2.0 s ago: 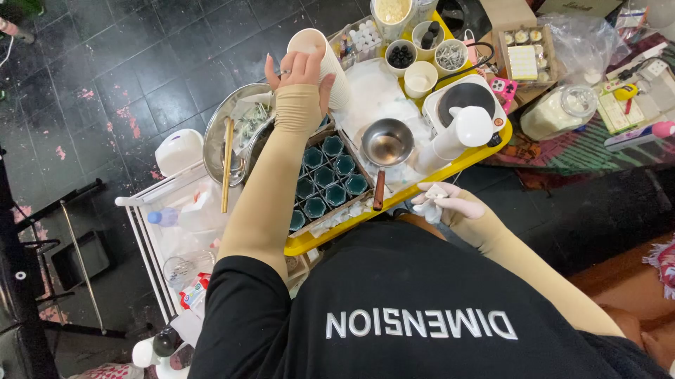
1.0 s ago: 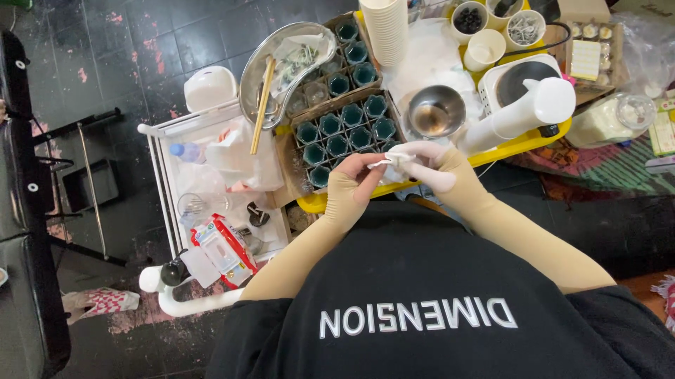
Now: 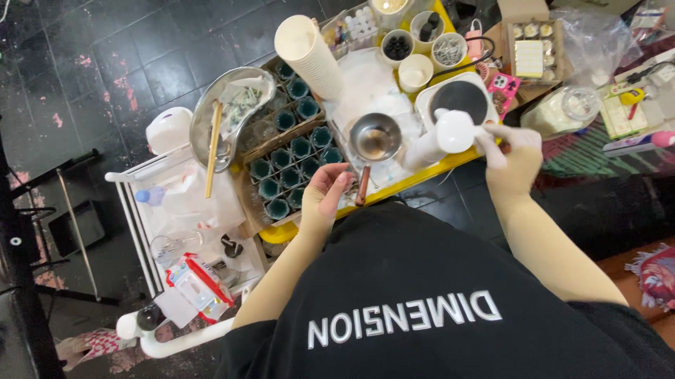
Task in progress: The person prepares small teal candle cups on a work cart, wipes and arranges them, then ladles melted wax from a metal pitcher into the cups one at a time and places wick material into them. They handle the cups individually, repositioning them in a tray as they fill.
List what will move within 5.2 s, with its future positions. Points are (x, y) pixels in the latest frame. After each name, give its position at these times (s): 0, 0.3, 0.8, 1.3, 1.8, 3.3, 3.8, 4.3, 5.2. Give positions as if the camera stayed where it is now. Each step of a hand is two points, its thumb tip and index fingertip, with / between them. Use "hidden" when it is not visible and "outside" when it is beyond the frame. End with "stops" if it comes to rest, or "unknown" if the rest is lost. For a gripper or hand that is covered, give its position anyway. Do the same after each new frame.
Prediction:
crumpled white wipe: (480, 137) (466, 123) (479, 107) (475, 92) (466, 86) (448, 93) (454, 84) (516, 101) (383, 177)
left hand: (342, 176)/(346, 167) (354, 165)/(357, 157) (359, 157)/(362, 150) (360, 158)/(362, 149) (359, 162)/(361, 153) (359, 161)/(362, 154) (360, 160)/(362, 154) (398, 151)/(403, 142) (390, 184)/(393, 171)
right hand: (480, 136)/(479, 140) (465, 123)/(464, 120) (477, 104)/(485, 102) (470, 95)/(478, 88) (458, 90)/(467, 84) (436, 94)/(442, 90) (444, 85)/(453, 81) (532, 104)/(531, 112) (410, 170)/(407, 158)

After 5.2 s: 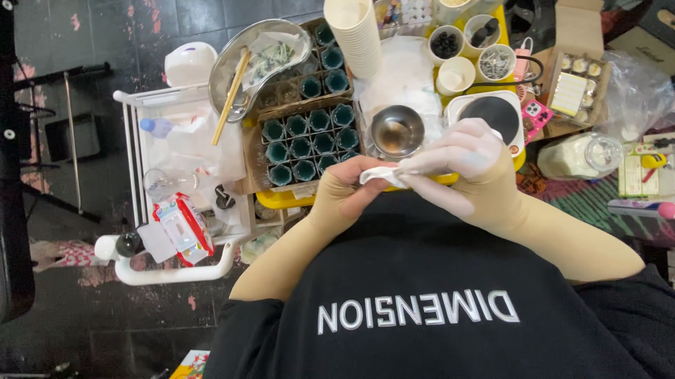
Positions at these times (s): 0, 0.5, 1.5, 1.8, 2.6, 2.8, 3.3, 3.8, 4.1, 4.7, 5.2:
crumpled white wipe: (381, 176) (292, 209) hidden hidden hidden hidden hidden hidden hidden hidden hidden
tall white bottle: (448, 150) (448, 150) (448, 150) (443, 160) (603, 247) (594, 223) (540, 171) (548, 150) (553, 146) (553, 136) hidden
left hand: (385, 184)/(393, 171) (299, 211)/(279, 198) (279, 197)/(263, 195) (271, 195)/(248, 191) (370, 150)/(375, 137) (430, 144)/(442, 123) (481, 163)/(488, 145) (415, 151)/(412, 129) (426, 148)/(426, 127) (425, 146)/(428, 127) (372, 165)/(372, 148)
right hand: (410, 177)/(410, 165) (471, 142)/(460, 134) (462, 169)/(470, 124) (441, 177)/(446, 142) (619, 262)/outside (605, 223)/(640, 220) (541, 175)/(559, 163) (541, 151)/(560, 141) (535, 154)/(570, 133) (547, 161)/(573, 155) (553, 98)/(549, 99)

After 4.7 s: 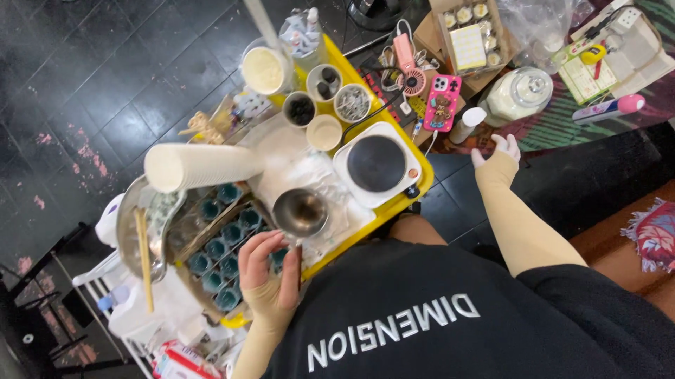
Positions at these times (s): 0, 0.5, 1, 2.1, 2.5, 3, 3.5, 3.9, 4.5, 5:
paper cup of pale wax flakes: (267, 72) (267, 72) (271, 72) (278, 149) (282, 145) stops
small clear plastic bag: hidden hidden hidden hidden hidden hidden hidden hidden (276, 134) (293, 203)
left hand: (290, 251)/(278, 238) (259, 282)/(254, 263) (266, 294)/(257, 277) (275, 284)/(263, 268) (274, 282)/(263, 266) (276, 282)/(265, 265) (278, 281)/(267, 265) (276, 281)/(265, 265) (275, 264)/(268, 249) (301, 222)/(300, 210)
right hand: (473, 151)/(493, 135) (397, 140)/(399, 138) (294, 105)/(285, 94) (296, 150)/(293, 153) (274, 129)/(266, 121) (284, 62)/(286, 56) (292, 51)/(293, 47) (288, 59)/(283, 53) (279, 109)/(267, 88) (297, 214)/(288, 192)

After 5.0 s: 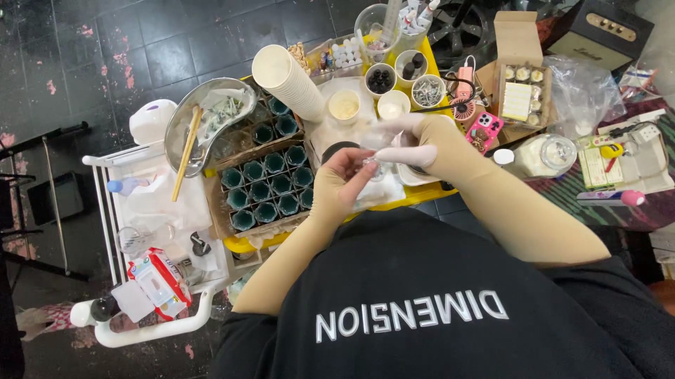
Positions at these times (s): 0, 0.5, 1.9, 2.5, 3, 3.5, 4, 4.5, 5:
small clear plastic bag: (377, 147) (390, 169) (386, 173) (390, 179) (384, 177) (384, 177) (386, 177) (381, 187) (380, 190)
left hand: (375, 168)/(375, 158) (385, 179)/(379, 173) (381, 184)/(371, 157) (384, 189)/(385, 168) (384, 178)/(382, 158) (380, 178)/(382, 171) (379, 186)/(376, 185) (374, 182)/(370, 152) (382, 189)/(367, 185)
right hand: (384, 156)/(377, 136) (394, 172)/(388, 168) (401, 174)/(389, 153) (402, 184)/(388, 159) (392, 185)/(387, 176) (388, 184)/(388, 179) (390, 186)/(388, 186) (396, 184)/(381, 172) (393, 213)/(385, 187)

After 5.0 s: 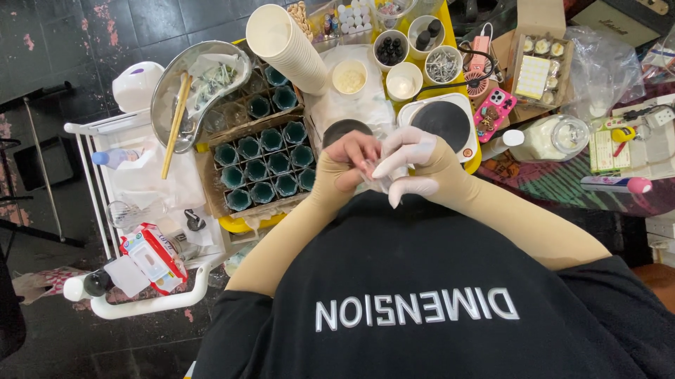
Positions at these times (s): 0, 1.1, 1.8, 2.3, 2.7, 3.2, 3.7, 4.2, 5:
small clear plastic bag: (377, 175) (373, 167) (375, 156) (375, 159) (371, 163) (357, 168) (375, 165) hidden hidden
left hand: (378, 174)/(363, 169) (377, 169)/(367, 154) (370, 156)/(368, 176) (374, 163)/(362, 172) (367, 154)/(372, 155) (340, 160)/(395, 146) (368, 160)/(397, 151) (399, 103)/(394, 79) (399, 79)/(397, 74)
right hand: (389, 200)/(381, 172) (381, 185)/(386, 167) (374, 167)/(386, 151) (381, 177)/(384, 161) (376, 167)/(379, 152) (366, 174)/(373, 155) (381, 172)/(383, 164) (448, 115)/(443, 92) (448, 129)/(444, 116)

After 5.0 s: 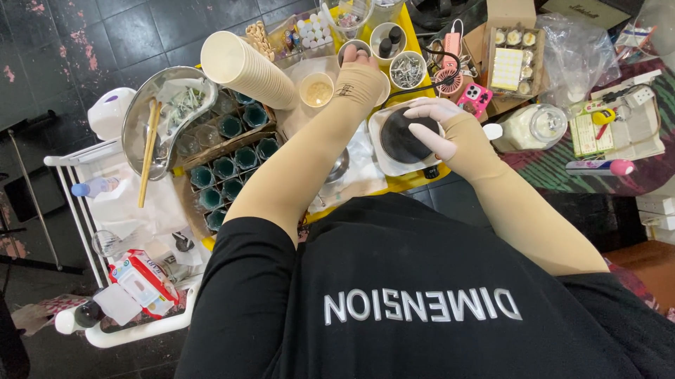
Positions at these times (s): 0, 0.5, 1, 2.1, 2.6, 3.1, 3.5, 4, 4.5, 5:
small clear plastic bag: hidden hidden hidden (298, 198) (285, 200) (287, 171) (336, 176) (336, 196) (337, 215) (337, 194)
small clear bag with purple pieces: hidden hidden hidden hidden hidden (350, 106) (371, 183) (367, 197) (361, 205) (364, 220)
left hand: (371, 79)/(369, 74) (376, 79)/(373, 74) (387, 91)/(366, 68) (294, 194)/(298, 194) (293, 205)/(300, 187) (312, 164)/(305, 159) (366, 177)/(367, 169) (361, 194)/(361, 183) (361, 204)/(353, 193) (356, 199)/(360, 173)

